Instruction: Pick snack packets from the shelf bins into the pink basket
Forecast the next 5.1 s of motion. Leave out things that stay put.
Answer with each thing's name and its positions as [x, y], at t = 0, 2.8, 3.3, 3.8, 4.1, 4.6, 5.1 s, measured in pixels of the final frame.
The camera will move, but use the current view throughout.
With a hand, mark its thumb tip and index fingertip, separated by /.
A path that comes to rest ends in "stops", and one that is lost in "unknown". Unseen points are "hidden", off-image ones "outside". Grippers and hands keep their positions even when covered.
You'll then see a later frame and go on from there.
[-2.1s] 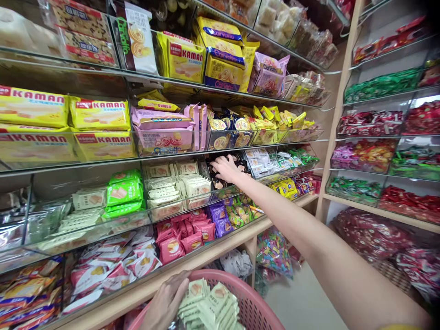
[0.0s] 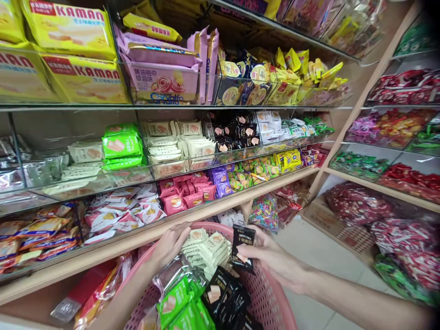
pink plastic basket: [203, 289] hidden [201, 268] [204, 265] [205, 263] [204, 257] [205, 253]
bunch of black snack packets: [243, 248] hidden [224, 283] [224, 283] [224, 283] hidden hidden

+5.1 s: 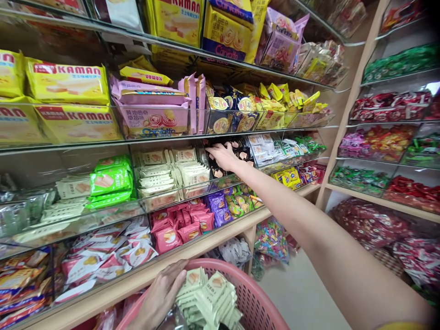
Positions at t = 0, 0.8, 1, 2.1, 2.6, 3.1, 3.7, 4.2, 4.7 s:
pink plastic basket: [205, 303] [203, 306] [204, 313] outside outside outside outside [204, 316] [205, 300]
bunch of black snack packets: [219, 154] [218, 151] [220, 149] outside outside outside outside hidden hidden
right hand: [219, 157]/[206, 151] [214, 159]/[210, 154] [213, 155]/[212, 151] outside/[236, 301] outside outside outside [229, 194]/[235, 198] [213, 153]/[206, 151]

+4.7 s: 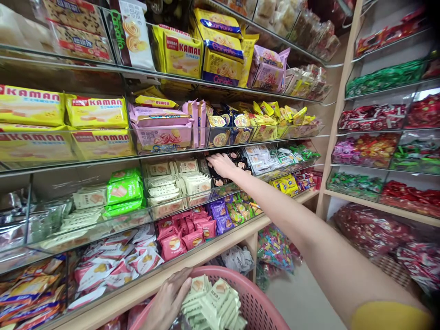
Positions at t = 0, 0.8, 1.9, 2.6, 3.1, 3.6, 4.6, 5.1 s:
pink plastic basket: [210, 307] [209, 310] outside outside outside outside [205, 311] [203, 303]
bunch of black snack packets: [217, 164] [215, 161] [255, 192] outside outside outside outside hidden
right hand: [214, 163]/[208, 162] [213, 167]/[209, 162] [252, 197]/[254, 189] outside/[226, 300] outside outside [224, 175]/[219, 172] [209, 161]/[204, 155]

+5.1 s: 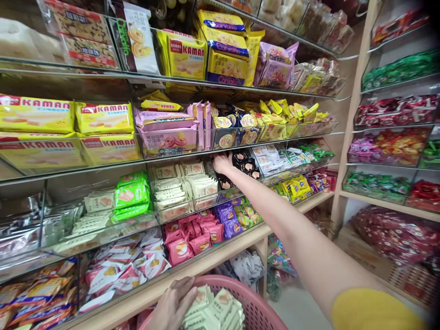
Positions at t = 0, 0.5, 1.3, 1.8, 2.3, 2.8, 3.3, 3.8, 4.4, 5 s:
pink plastic basket: [212, 312] [211, 311] [212, 313] [213, 314] [213, 317] outside outside outside outside outside
bunch of black snack packets: hidden hidden [216, 160] [216, 159] [216, 160] [222, 162] [237, 170] [250, 193] outside outside
right hand: [215, 163]/[210, 157] [211, 162]/[207, 157] [217, 162]/[209, 157] [211, 160]/[209, 160] [210, 162]/[213, 157] [219, 167]/[222, 155] [235, 171]/[244, 159] [250, 196]/[253, 178] outside outside

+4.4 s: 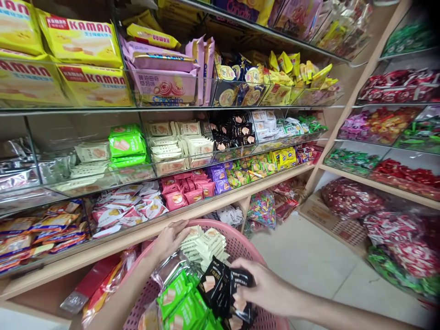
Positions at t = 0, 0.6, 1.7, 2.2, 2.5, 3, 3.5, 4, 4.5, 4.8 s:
pink plastic basket: [203, 286] [201, 275] [203, 248] [202, 240] [201, 238] [201, 241] stops
right hand: [243, 295]/[233, 279] [237, 311]/[230, 289] [228, 166]/[227, 167] [216, 125]/[210, 123] [207, 121]/[206, 117] [214, 126]/[207, 126] [239, 125]/[228, 122] [244, 126]/[235, 117] [244, 124]/[233, 114] [245, 124]/[238, 115]

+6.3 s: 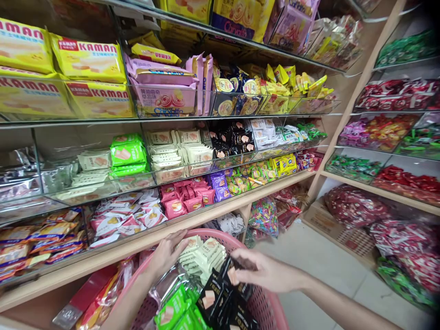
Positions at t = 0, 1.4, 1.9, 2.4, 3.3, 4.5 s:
pink plastic basket: [201, 290] [200, 277] [201, 263] [203, 260] [203, 260] [199, 286]
bunch of black snack packets: [236, 276] [227, 290] hidden hidden hidden hidden
black snack packet: hidden hidden [246, 144] [246, 144] [244, 143] [254, 194]
right hand: [235, 274]/[231, 273] [233, 306]/[230, 295] unknown

